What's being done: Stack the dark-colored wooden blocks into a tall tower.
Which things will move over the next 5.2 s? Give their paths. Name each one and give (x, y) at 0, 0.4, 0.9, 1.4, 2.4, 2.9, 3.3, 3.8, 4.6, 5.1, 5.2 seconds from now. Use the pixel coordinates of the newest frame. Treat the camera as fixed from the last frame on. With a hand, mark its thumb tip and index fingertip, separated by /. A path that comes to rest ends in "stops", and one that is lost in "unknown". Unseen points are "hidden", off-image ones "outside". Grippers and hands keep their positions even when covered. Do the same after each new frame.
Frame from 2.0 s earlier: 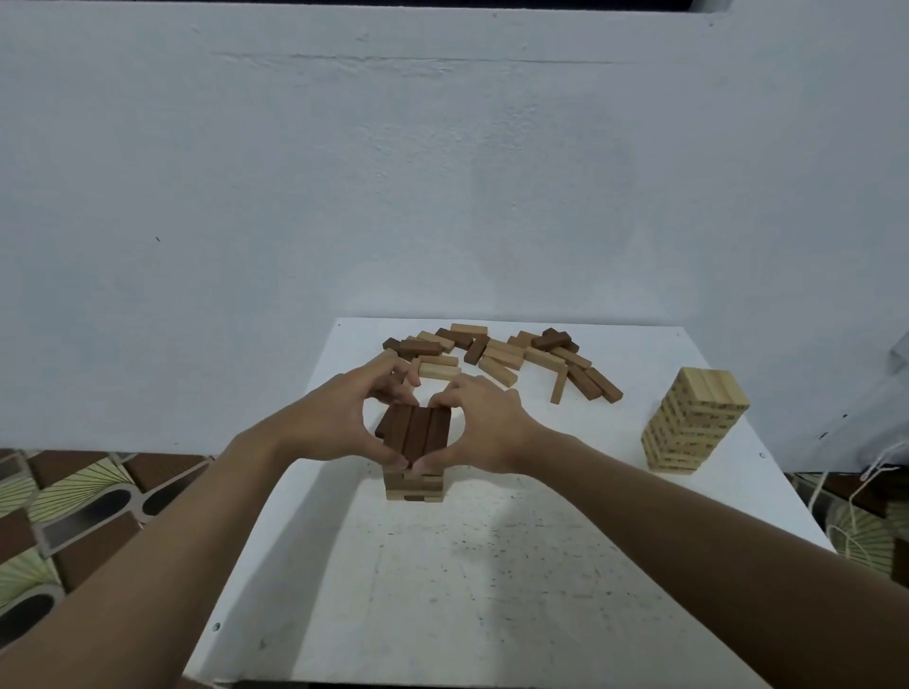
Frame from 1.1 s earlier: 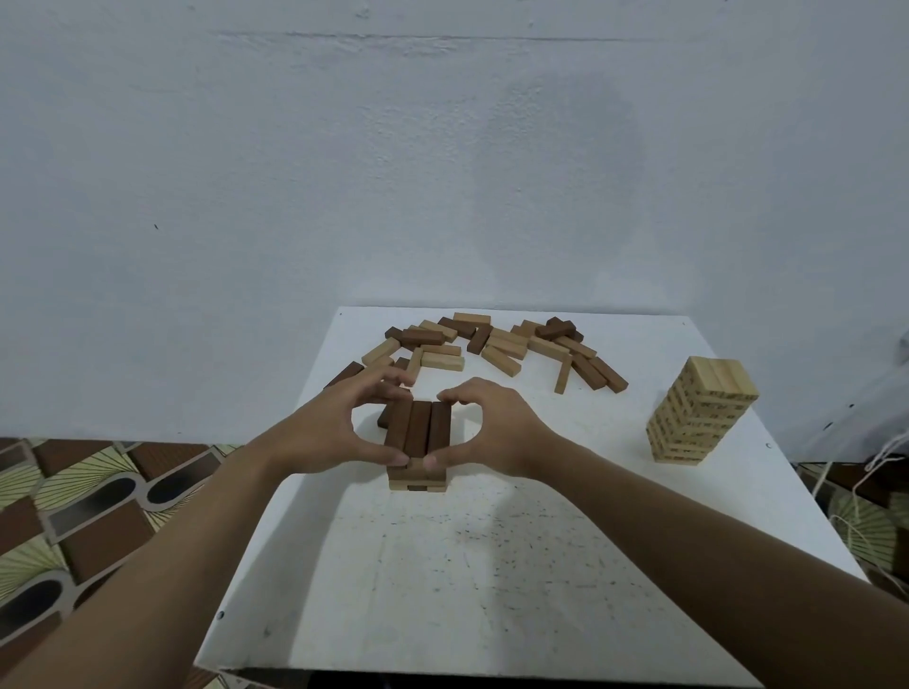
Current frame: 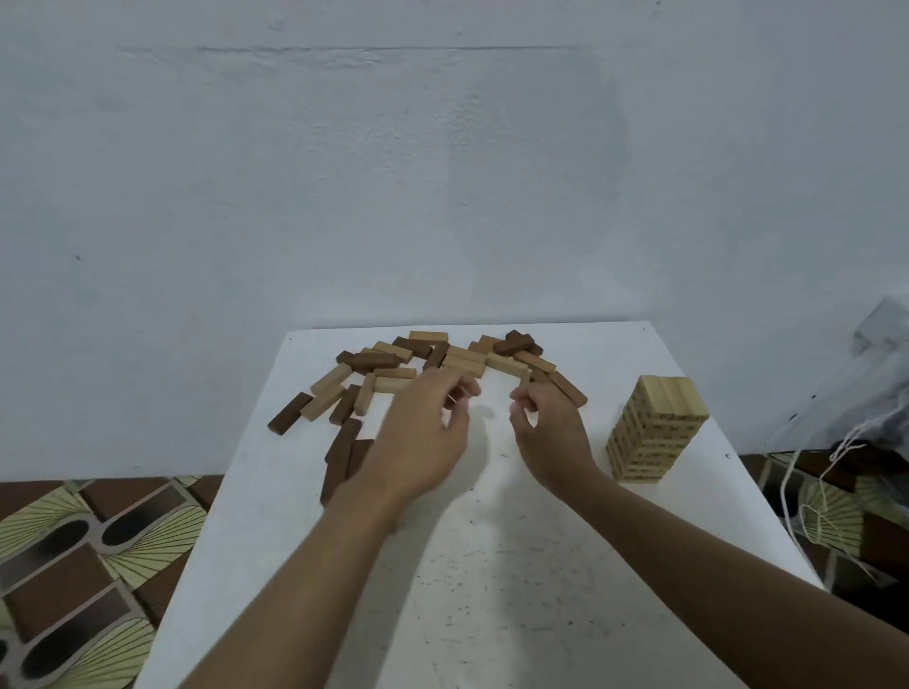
tan wooden block: (520, 395) (525, 390) (510, 418) (500, 424) (490, 460) (493, 497) (508, 505) (509, 518) (522, 525) stops
medium brown wooden block: (544, 389) (548, 383) (526, 404) (518, 429) (508, 455) (508, 492) (516, 491) (513, 501) stops
medium brown wooden block: (567, 388) (567, 388) (567, 388) (571, 389) (522, 453) (518, 481) (528, 476) (516, 483) stops
left hand: (462, 396)/(482, 392) (518, 436)/(530, 415) (497, 458)/(501, 422) (504, 471)/(502, 430) (506, 513)/(513, 469) (517, 511)/(500, 450) (541, 511)/(508, 477) (523, 525)/(494, 474) (506, 534)/(482, 480) (513, 531)/(486, 469) (519, 537)/(489, 459)
right hand: (518, 406)/(510, 401) (551, 420)/(544, 369) (543, 446)/(523, 403) (537, 411)/(544, 381) (525, 479)/(525, 485) (529, 490)/(525, 487) (545, 489)/(537, 456) (508, 520)/(521, 493) (526, 535)/(540, 473) (519, 540)/(534, 468) (518, 537)/(534, 457)

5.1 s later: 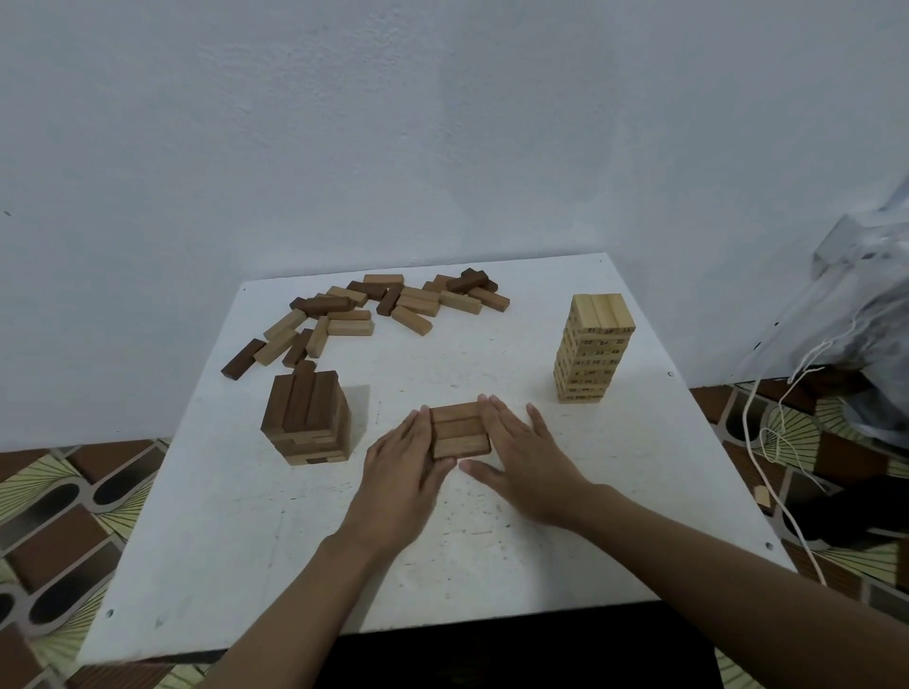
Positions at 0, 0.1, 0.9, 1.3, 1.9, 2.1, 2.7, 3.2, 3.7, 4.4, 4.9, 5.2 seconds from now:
tan wooden block: (462, 446) (462, 448) (462, 444) (442, 423) (296, 390) (296, 399) (296, 407) stops
medium brown wooden block: (460, 428) (459, 429) (462, 428) (444, 403) (299, 371) (298, 382) (300, 390) stops
medium brown wooden block: (457, 412) (458, 412) (462, 413) (447, 385) (304, 355) (303, 367) stops
dark brown wooden block: (297, 348) (297, 348) (297, 348) (297, 348) (297, 348) (297, 348) (297, 348) (297, 348) (297, 348) (298, 341) (256, 400) (235, 448)
dark brown wooden block: (304, 369) (304, 369) (304, 369) (304, 369) (304, 369) (304, 369) (304, 369) (304, 369) (304, 369) (283, 403) (267, 430) (256, 473)
light tan wooden block: (412, 321) (412, 321) (412, 321) (412, 321) (412, 321) (412, 321) (412, 321) (412, 321) (412, 321) (412, 321) (412, 319) (421, 339)
left hand: (453, 451)/(430, 398) (459, 456)/(431, 387) (459, 461)/(455, 417) (445, 428)/(438, 393) (291, 406)/(296, 356) (291, 416)/(297, 367) (287, 425)/(298, 365) (283, 430)/(296, 363) (254, 319)/(271, 341) (288, 377)/(309, 349) (246, 436)/(266, 411) (236, 481)/(254, 449)
right hand: (460, 459)/(478, 394) (460, 456)/(478, 384) (463, 455)/(461, 411) (441, 435)/(445, 381) (298, 401)/(314, 357) (295, 414)/(314, 365) (292, 421)/(311, 364) (285, 417)/(302, 350) (364, 339)/(368, 358) (419, 356)/(418, 323) (412, 354)/(418, 320) (409, 368)/(416, 346)

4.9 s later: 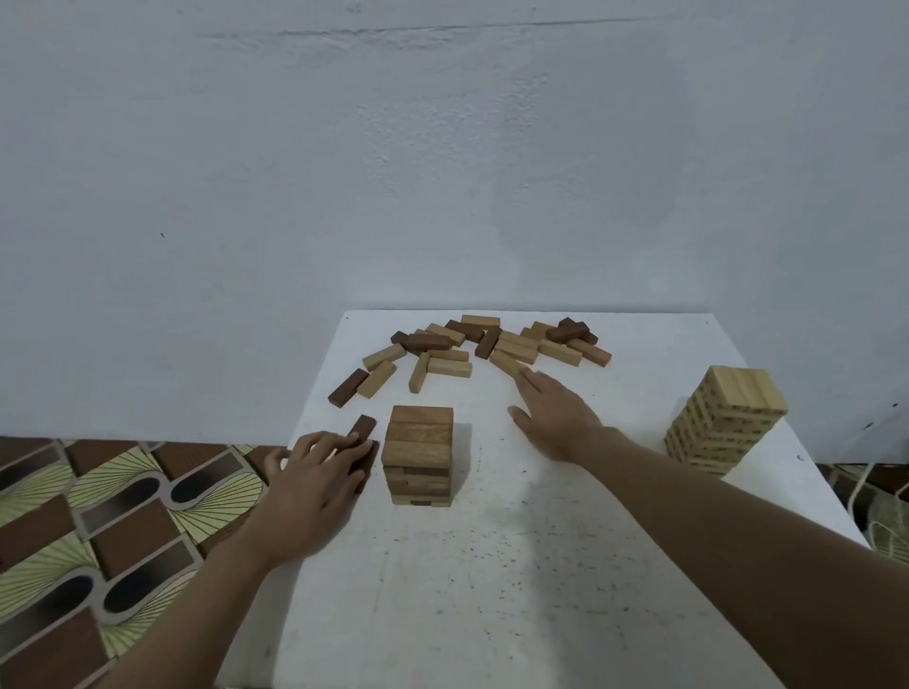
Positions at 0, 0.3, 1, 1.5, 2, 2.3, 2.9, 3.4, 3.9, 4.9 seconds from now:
dark brown wooden block: (359, 432) (340, 480) (432, 582) (497, 537) (511, 541) (511, 543) (513, 542) (536, 504) (400, 410) (395, 427)
dark brown wooden block: (365, 463) (355, 507) (456, 602) (518, 550) (530, 538) (530, 539) (531, 540) (558, 501) (423, 411) (415, 428)
light tan wooden block: (508, 365) (519, 388) (548, 507) (549, 547) (552, 541) (552, 537) (554, 538) (583, 501) (447, 413) (438, 428)
left hand: (354, 470)/(368, 445) (346, 516)/(359, 483) (469, 629)/(462, 574) (525, 572)/(522, 526) (543, 573)/(531, 511) (539, 579)/(532, 512) (543, 585)/(536, 513) (581, 549)/(573, 458) (418, 452)/(436, 358) (406, 468)/(428, 377)
right hand: (513, 403)/(518, 368) (513, 419)/(517, 395) (563, 547)/(552, 545) (556, 584)/(535, 542) (543, 583)/(540, 514) (541, 593)/(540, 519) (539, 584)/(528, 516) (561, 549)/(558, 465) (422, 453)/(422, 384) (405, 455)/(418, 390)

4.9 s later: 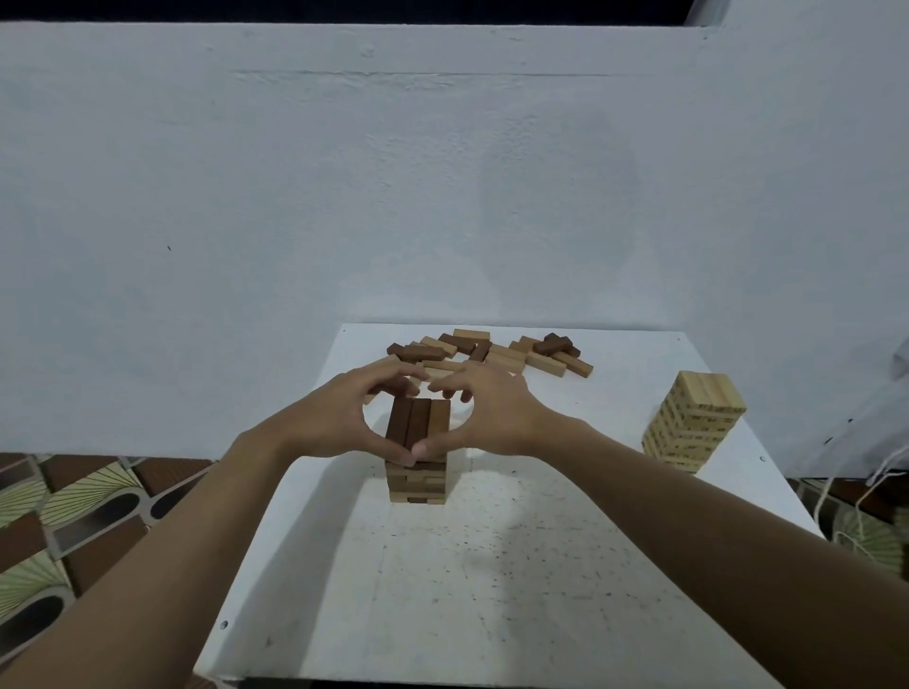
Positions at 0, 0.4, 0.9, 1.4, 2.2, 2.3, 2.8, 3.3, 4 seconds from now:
pale wooden block: (416, 380) (416, 380) (416, 380) (416, 380) (410, 378) (407, 380) (381, 410) (354, 489) (464, 555)
pair of light wooden blocks: (442, 372) (442, 372) (442, 372) (442, 372) (438, 371) (437, 371) (469, 402) (508, 453) (534, 520)
left hand: (410, 459)/(431, 377) (408, 459)/(419, 385) (410, 461)/(419, 387) (370, 377)/(384, 374) (414, 390)/(413, 387) (408, 384)/(412, 383) (379, 420)/(386, 413) (351, 512)/(357, 493) (486, 592)/(484, 554)
right hand: (410, 446)/(421, 390) (423, 457)/(430, 390) (419, 456)/(427, 395) (487, 397)/(484, 402) (460, 389)/(444, 363) (456, 390)/(441, 365) (483, 420)/(468, 401) (519, 476)/(517, 468) (546, 547)/(542, 535)

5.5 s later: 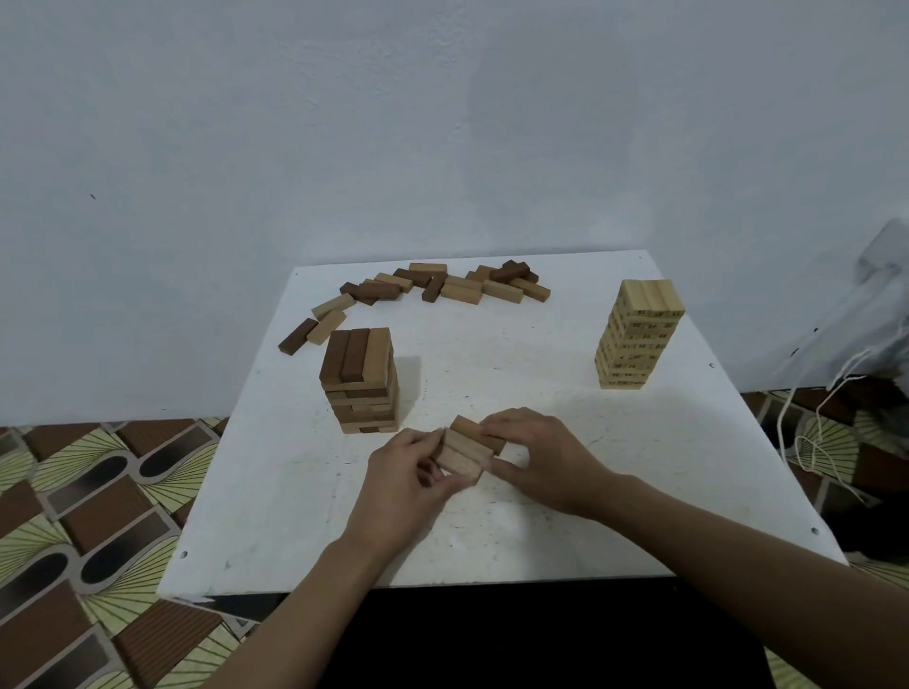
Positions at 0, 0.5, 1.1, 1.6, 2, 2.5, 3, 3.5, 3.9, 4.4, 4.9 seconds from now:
pale wooden block: (459, 463) (470, 462) (482, 451) stops
pair of light wooden blocks: (473, 440) (477, 435) (480, 426) stops
left hand: (472, 476)/(444, 423) (497, 472)/(457, 413) (473, 454)/(447, 411) (469, 452)/(444, 412) (466, 453)/(441, 410) (466, 453)/(443, 408) (466, 453)/(443, 410) (466, 453)/(444, 409) (465, 451)/(444, 409) (479, 456)/(452, 394) (484, 455)/(444, 395)
right hand: (483, 459)/(475, 428) (487, 450)/(482, 410) (497, 460)/(504, 406) (504, 454)/(506, 401) (504, 453)/(506, 402) (506, 452)/(507, 402) (507, 451)/(507, 402) (506, 451)/(507, 403) (503, 455)/(506, 403) (497, 457)/(509, 382) (502, 460)/(514, 402)

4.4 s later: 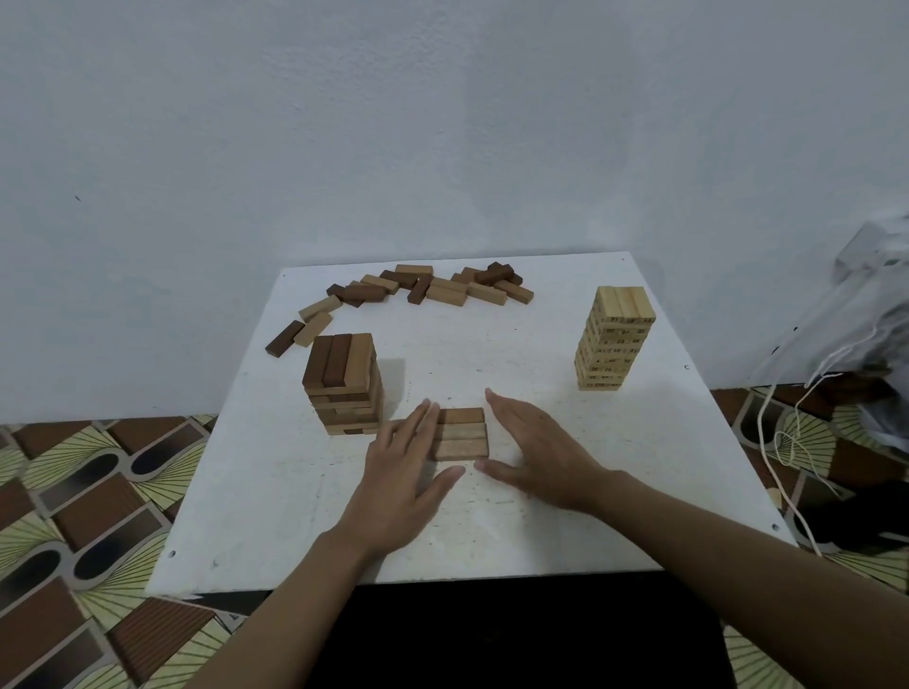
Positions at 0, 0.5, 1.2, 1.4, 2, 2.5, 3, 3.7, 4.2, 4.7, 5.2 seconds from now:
pale wooden block: (460, 450) (460, 450) (460, 450) (460, 450) (462, 446) (469, 451) (463, 406) (334, 357) (335, 364) stops
pair of light wooden blocks: (460, 423) (460, 423) (460, 423) (460, 423) (463, 421) (468, 426) (464, 377) (338, 334) (337, 340) stops
left hand: (458, 458)/(433, 397) (462, 457)/(426, 398) (449, 455)/(427, 406) (453, 457)/(426, 402) (455, 454)/(451, 395) (468, 458)/(461, 392) (466, 410)/(462, 333) (324, 368)/(336, 304) (324, 379)/(334, 310) (325, 380)/(335, 312) (296, 317)/(312, 291)
right hand: (475, 459)/(488, 385) (480, 461)/(494, 404) (480, 467)/(489, 408) (479, 466)/(488, 407) (469, 457)/(468, 396) (476, 462)/(472, 406) (469, 417)/(463, 355) (341, 367)/(352, 322) (343, 380)/(349, 308) (345, 379)/(357, 313) (347, 350)/(376, 304)

